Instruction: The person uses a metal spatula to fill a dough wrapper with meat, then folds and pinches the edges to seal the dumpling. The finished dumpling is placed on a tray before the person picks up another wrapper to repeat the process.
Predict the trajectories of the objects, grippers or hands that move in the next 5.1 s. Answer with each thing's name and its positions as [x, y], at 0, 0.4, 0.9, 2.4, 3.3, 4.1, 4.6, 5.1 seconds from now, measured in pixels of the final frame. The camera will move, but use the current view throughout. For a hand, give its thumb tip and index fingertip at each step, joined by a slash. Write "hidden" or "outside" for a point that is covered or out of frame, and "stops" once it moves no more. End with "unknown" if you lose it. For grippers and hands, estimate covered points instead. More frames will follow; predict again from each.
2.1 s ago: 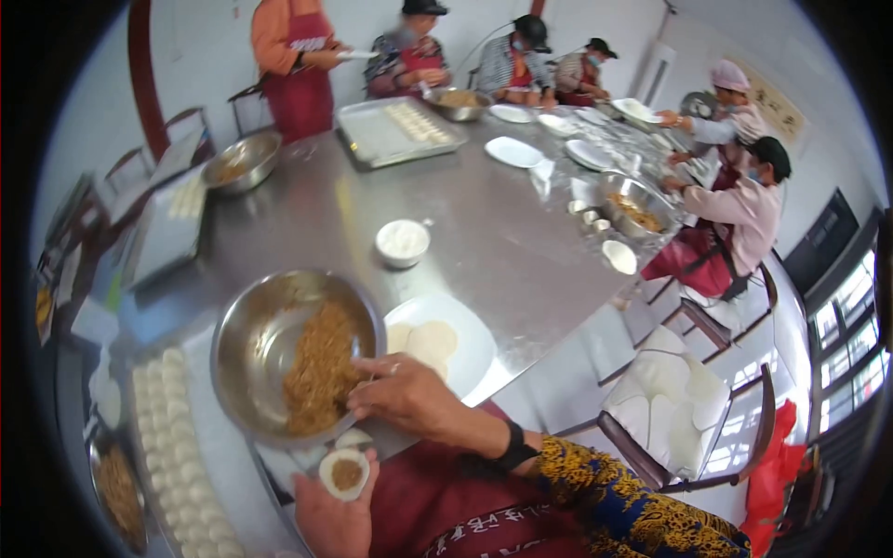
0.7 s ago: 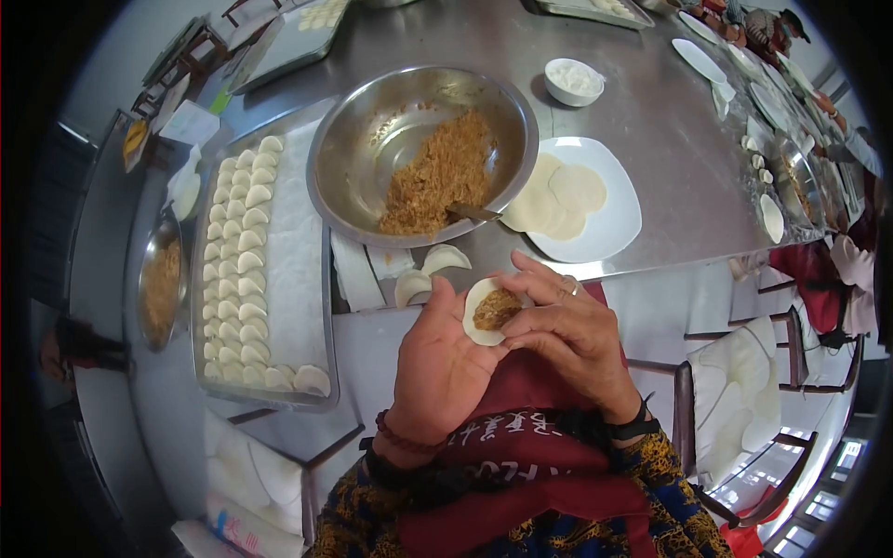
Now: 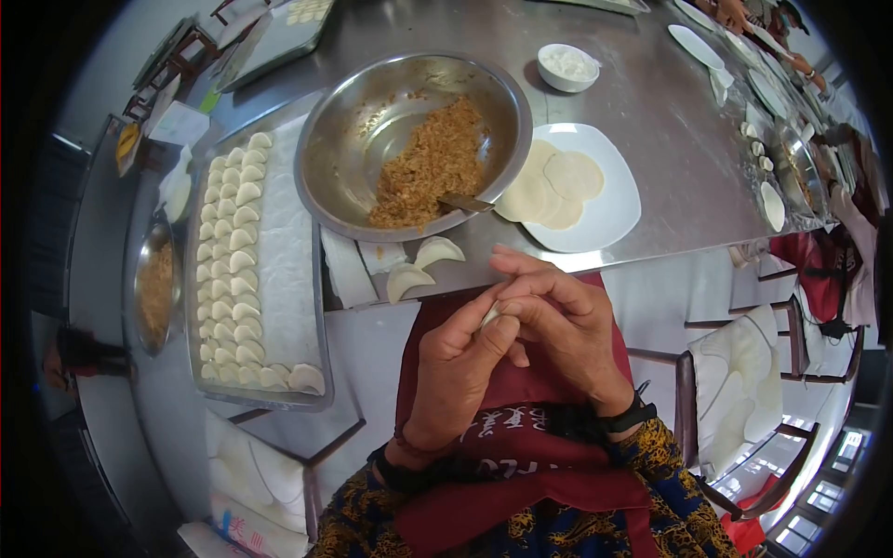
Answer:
meat-filled dumpling wrapper: [491, 317] [479, 296] [484, 296] [494, 293] [499, 308] [502, 316] [492, 336] [477, 338]
left hand: [510, 319]/[518, 283] [460, 306]/[477, 264] [511, 311]/[495, 274] [491, 296]/[503, 265] [501, 313]/[498, 265] [491, 314]/[508, 288] [461, 300]/[507, 292] [438, 287]/[499, 299]
right hand: [509, 307]/[504, 296] [506, 303]/[494, 267] [518, 283]/[500, 292] [517, 289]/[511, 281] [519, 308]/[500, 285] [515, 317]/[511, 304] [510, 321]/[505, 315] [497, 334]/[495, 321]

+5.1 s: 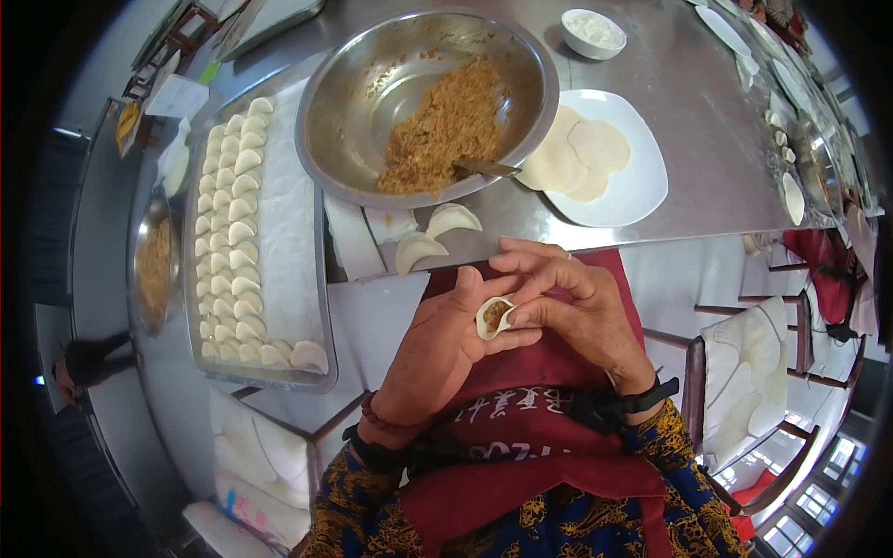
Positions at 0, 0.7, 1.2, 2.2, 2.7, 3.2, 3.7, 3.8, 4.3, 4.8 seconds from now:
meat-filled dumpling wrapper: [495, 318] [510, 297] [501, 296] [516, 284] [522, 285] [523, 295] [523, 294] [523, 294] [523, 289] [524, 286]
left hand: [455, 260]/[520, 274] [448, 256]/[525, 260] [467, 262]/[519, 257] [481, 276]/[526, 262] [517, 312]/[531, 272] [521, 317]/[535, 280] [524, 310]/[538, 279] [520, 309]/[537, 279] [528, 302]/[536, 264] [522, 303]/[525, 262]
right hand: [517, 314]/[516, 299] [513, 299]/[513, 286] [511, 302]/[511, 289] [526, 282]/[525, 269] [511, 306]/[507, 268] [514, 312]/[501, 278] [515, 306]/[505, 280] [516, 301]/[505, 277] [518, 294]/[509, 273] [510, 304]/[508, 265]

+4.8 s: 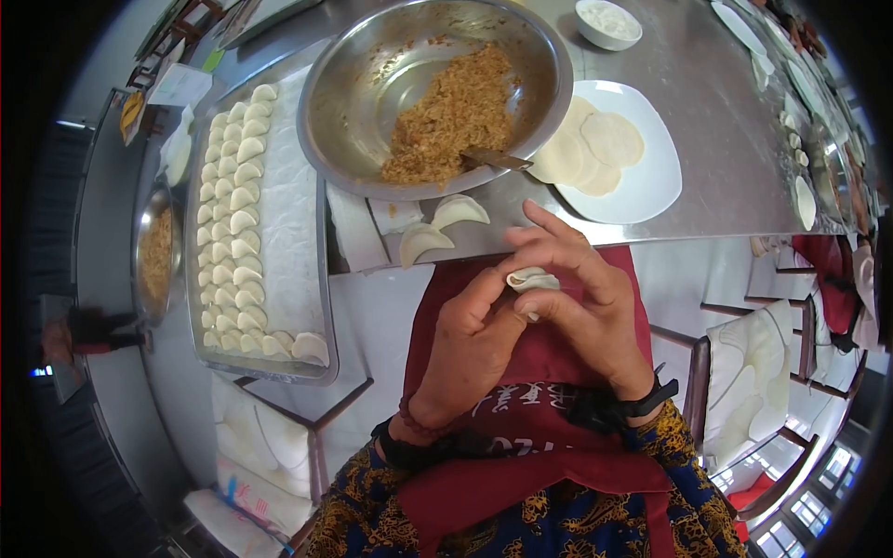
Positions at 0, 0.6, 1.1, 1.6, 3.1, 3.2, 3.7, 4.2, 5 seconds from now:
meat-filled dumpling wrapper: [532, 285] [541, 302] [547, 314] [539, 301] hidden hidden hidden hidden [511, 285]
left hand: [529, 302]/[533, 259] [536, 311]/[544, 276] [530, 311]/[546, 275] [529, 313]/[543, 278] [544, 313]/[555, 291] [545, 319]/[554, 293] [555, 315]/[560, 291] [560, 311]/[565, 263] [521, 298]/[537, 250]
right hand: [517, 304]/[516, 264] [521, 318]/[514, 289] [528, 302]/[517, 286] [517, 308]/[507, 280] [534, 301]/[523, 287] [532, 302]/[523, 294] [529, 299]/[516, 285] [542, 295]/[528, 283] [527, 290]/[516, 263]

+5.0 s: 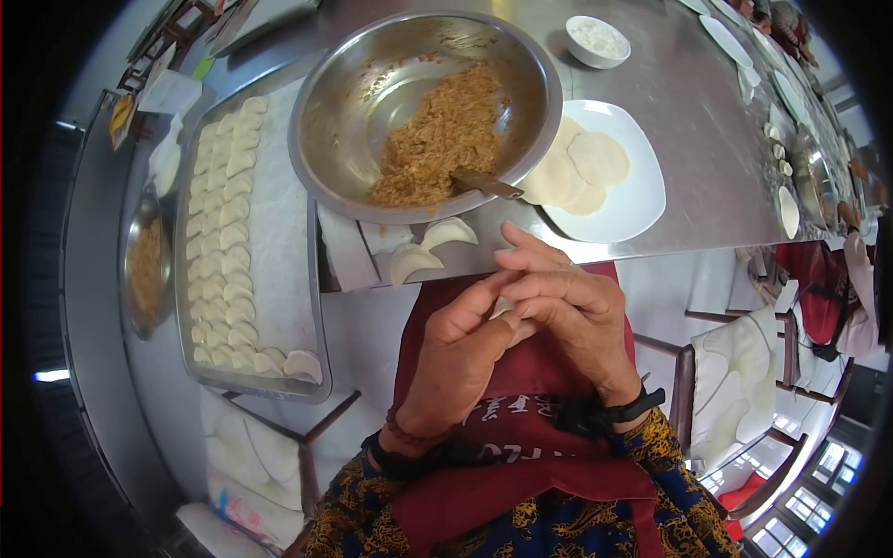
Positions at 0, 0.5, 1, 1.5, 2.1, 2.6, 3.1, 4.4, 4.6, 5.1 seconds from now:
meat-filled dumpling wrapper: [502, 307] [500, 309] [501, 308] [505, 305] [511, 290] [504, 288] [495, 283] [496, 313] [496, 318] [504, 308]
left hand: [511, 318]/[526, 272] [510, 320]/[524, 270] [512, 319]/[525, 264] [506, 322]/[519, 258] [498, 312]/[509, 250] [500, 314]/[500, 242] [488, 302]/[492, 236] [435, 279]/[517, 272] [429, 281]/[517, 278] [426, 276]/[519, 275]
right hand: [518, 312]/[507, 287] [510, 324]/[499, 287] [509, 329]/[498, 279] [507, 334]/[499, 275] [506, 315]/[507, 244] [512, 304]/[514, 240] [517, 293]/[535, 264] [486, 337]/[484, 316] [494, 331]/[484, 302] [502, 319]/[494, 299]

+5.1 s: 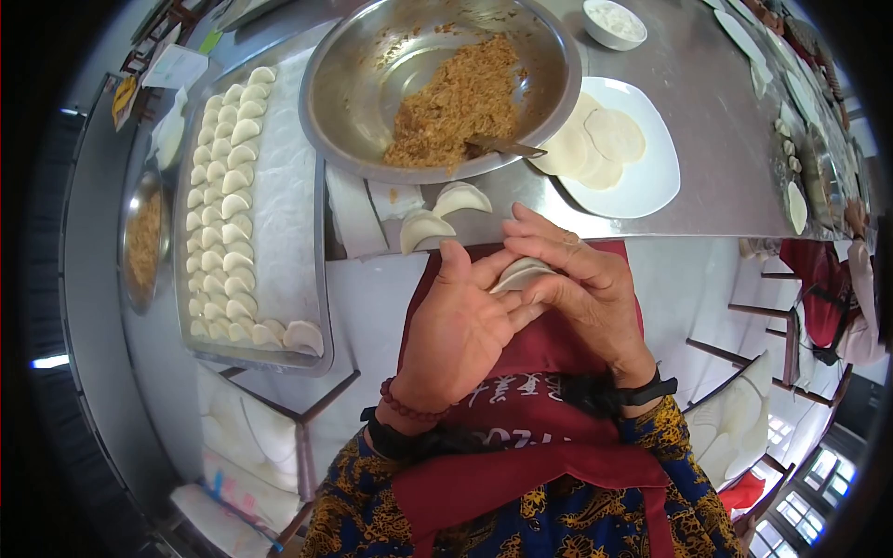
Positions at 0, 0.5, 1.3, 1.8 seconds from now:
meat-filled dumpling wrapper: [520, 275] [523, 267] [505, 264] [486, 273]
left hand: [441, 237]/[536, 243] [432, 236]/[526, 233] [423, 249]/[498, 227] [408, 243]/[489, 223]
right hand: [519, 286]/[511, 265] [524, 284]/[522, 227] [508, 291]/[513, 220] [506, 289]/[502, 249]

